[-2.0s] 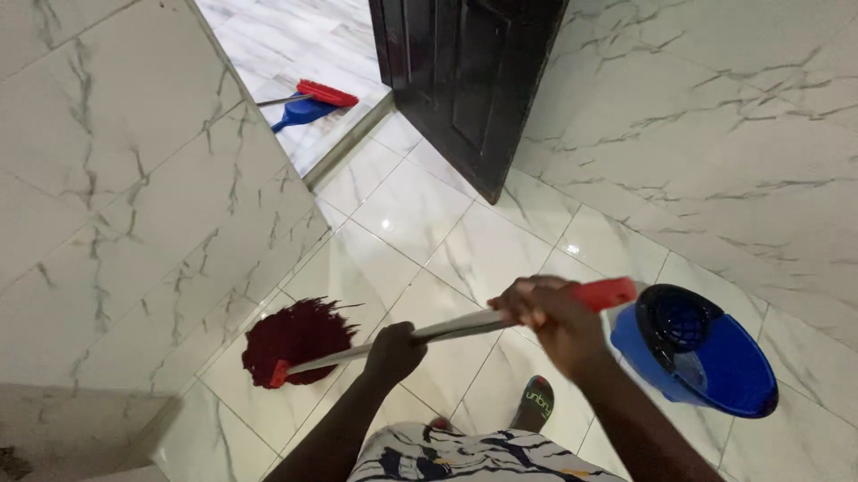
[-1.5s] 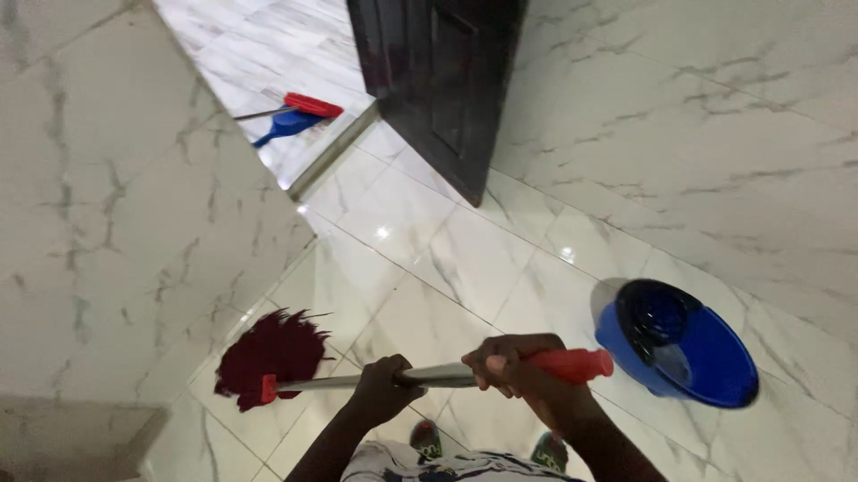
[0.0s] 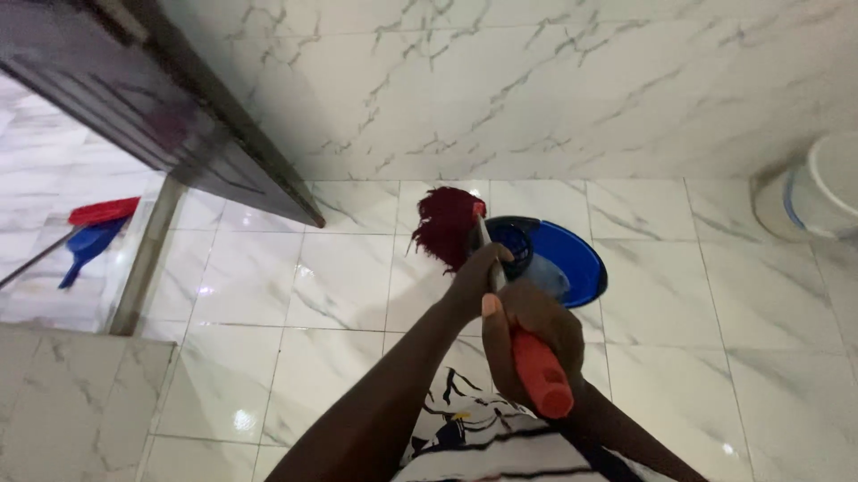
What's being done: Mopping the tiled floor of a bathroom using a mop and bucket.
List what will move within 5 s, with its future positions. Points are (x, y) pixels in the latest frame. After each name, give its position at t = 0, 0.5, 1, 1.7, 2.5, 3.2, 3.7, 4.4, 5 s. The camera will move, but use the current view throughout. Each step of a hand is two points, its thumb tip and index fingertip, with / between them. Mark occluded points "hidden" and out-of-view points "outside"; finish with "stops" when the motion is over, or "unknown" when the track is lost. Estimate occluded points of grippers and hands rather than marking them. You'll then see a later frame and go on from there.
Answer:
mop with dark red head and metal handle: (493, 268) (460, 277) (462, 279) (452, 384) outside (604, 346) (641, 330) (742, 333) (552, 464)
blue mop bucket with black wringer: (547, 262) (547, 262) (547, 262) (543, 304) (556, 326) (564, 321) stops
left hand: (508, 277)/(508, 259) (466, 315)/(468, 286) (496, 338)/(501, 320) (495, 415)/(492, 389) outside (597, 348)/(596, 340) (612, 330)/(605, 317) (697, 328)/(675, 322) (544, 431)/(525, 428)
right hand: (469, 306)/(492, 318) (421, 360)/(437, 361) (444, 349)/(450, 363) (455, 452)/(460, 462) outside (647, 398)/(631, 397) (716, 389)/(701, 385) outside outside

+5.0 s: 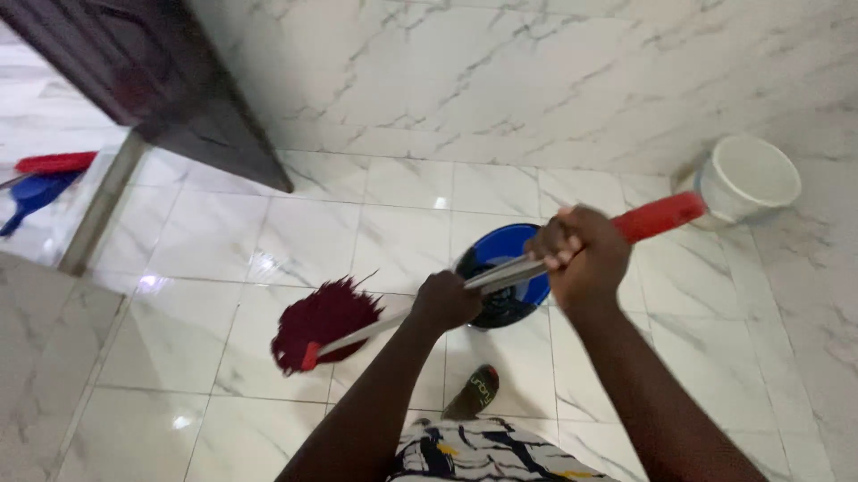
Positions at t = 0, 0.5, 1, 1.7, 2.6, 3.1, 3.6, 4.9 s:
mop with dark red head and metal handle: (480, 283) (334, 444) (335, 438) (461, 284) (718, 178) (824, 204) (825, 247) (766, 164)
left hand: (478, 294)/(464, 296) (344, 444)/(331, 455) (356, 443)/(344, 452) (476, 292)/(467, 291) (690, 206)/(690, 199) (764, 244)/(765, 225) (744, 276)/(744, 261) (716, 207)/(696, 208)
right hand: (570, 212)/(587, 246) (359, 424)/(393, 431) (345, 394)/(351, 403) (509, 232)/(566, 255) (796, 139)/(813, 167) outside outside (734, 156)/(741, 167)

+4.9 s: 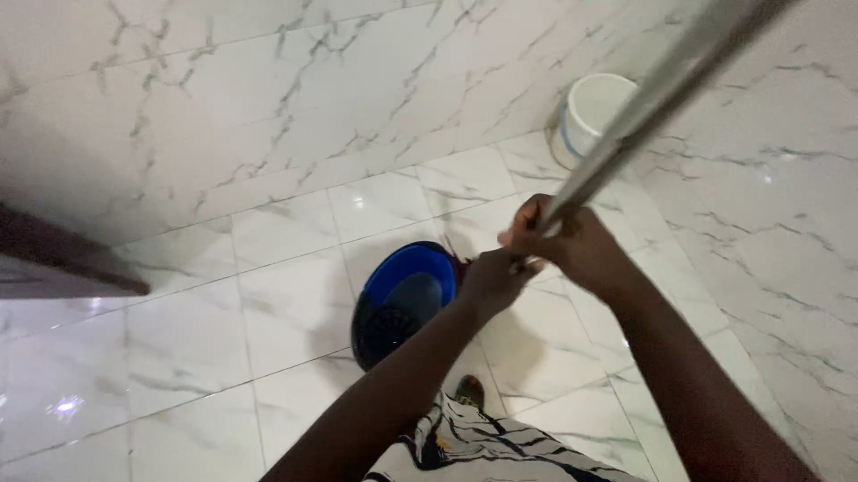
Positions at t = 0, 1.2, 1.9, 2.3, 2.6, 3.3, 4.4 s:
mop with dark red head and metal handle: (560, 212) (528, 219) (414, 187) (432, 193) (436, 231) (477, 308) (541, 207)
left hand: (535, 258)/(522, 254) (424, 305)/(421, 303) (318, 319)/(322, 321) (328, 315)/(331, 319) (364, 296)/(364, 296) (357, 343)/(356, 338) (519, 254)/(503, 221)
right hand: (514, 236)/(529, 241) (496, 185)/(511, 212) (388, 117)/(413, 152) (385, 205)/(408, 233) (386, 246)/(407, 276) (439, 285)/(447, 318) (499, 204)/(497, 232)

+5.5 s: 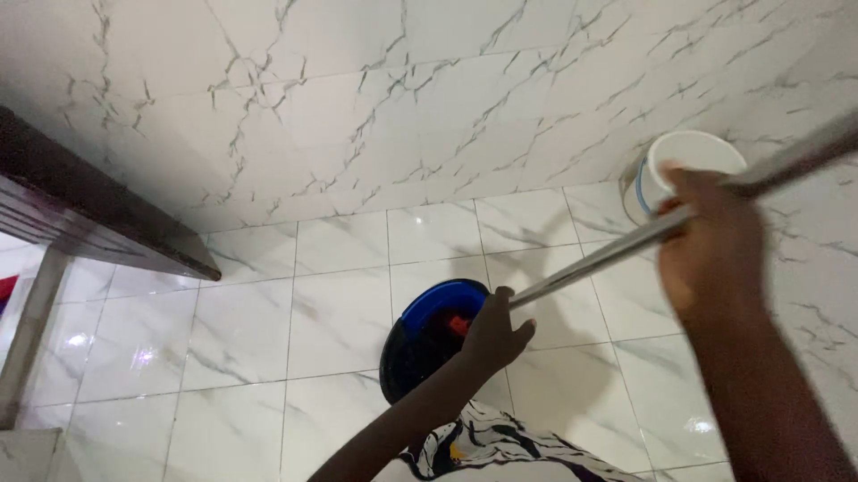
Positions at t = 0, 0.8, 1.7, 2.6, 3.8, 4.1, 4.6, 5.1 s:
mop with dark red head and metal handle: (590, 265) (561, 250) (528, 274) (498, 262) (497, 320) (483, 301) (494, 318) (484, 287)
left hand: (532, 324)/(510, 296) (463, 374)/(447, 347) (417, 337)/(404, 323) (385, 330)/(381, 337) (351, 342)/(357, 341) (347, 347)/(353, 345) (328, 368)/(334, 364) (339, 357)/(347, 353)
right hand: (665, 182)/(672, 193) (508, 255)/(544, 293) (487, 279)/(500, 305) (477, 252)/(492, 273) (456, 332)/(473, 329) (455, 324)/(453, 323) (470, 328)/(474, 322) (458, 300)/(465, 301)

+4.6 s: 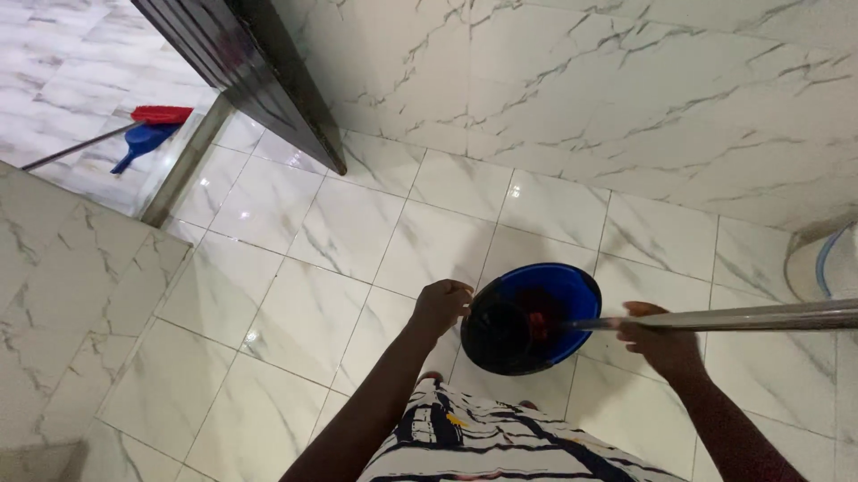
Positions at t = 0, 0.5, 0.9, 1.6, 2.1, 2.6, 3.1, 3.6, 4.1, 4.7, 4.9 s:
mop with dark red head and metal handle: (650, 323) (668, 289) (646, 314) (663, 285) (709, 268) (737, 270) (692, 252) (680, 267) (615, 261) (658, 337) (696, 329)
left hand: (468, 295)/(471, 294) (484, 290)/(488, 290) (481, 299)/(484, 299) (463, 305)/(468, 302) (531, 308)/(529, 303) (500, 329)/(498, 324) (560, 333)/(549, 287) (582, 324)/(572, 304) (589, 308)/(584, 289) (660, 356)/(654, 338) (655, 333)/(649, 321)
right hand: (619, 321)/(621, 316) (631, 290)/(635, 293) (597, 315)/(612, 306) (633, 260)/(653, 294) (703, 197)/(719, 250) (811, 123)/(834, 210) (758, 106)/(781, 181) (752, 132)/(768, 211) (564, 281)/(592, 285) (688, 272)/(663, 332) (659, 310)/(668, 321)

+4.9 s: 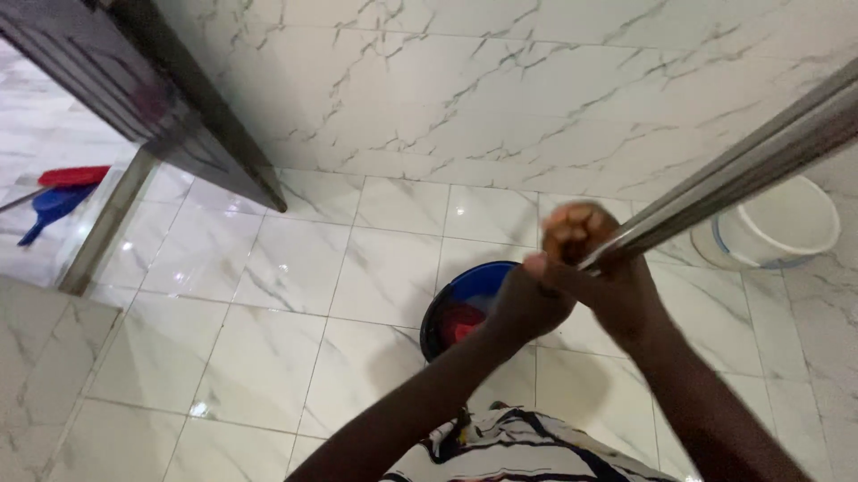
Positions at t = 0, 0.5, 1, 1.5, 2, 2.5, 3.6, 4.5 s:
mop with dark red head and metal handle: (597, 261) (584, 277) (598, 263) (584, 261) (608, 285) (598, 273) (594, 306) (592, 321)
left hand: (576, 281)/(570, 274) (599, 291)/(574, 285) (583, 307)/(554, 304) (567, 291)/(552, 290) (576, 321)/(553, 323) (566, 288)/(559, 294) (564, 326)/(547, 321) (568, 331)/(558, 330)
right hand: (550, 234)/(564, 247) (633, 194)/(623, 252) (631, 168)/(661, 220) (639, 158)/(640, 211) (660, 210)/(704, 261) (676, 165)/(674, 218) (678, 232)/(690, 282) (727, 233)/(717, 318)

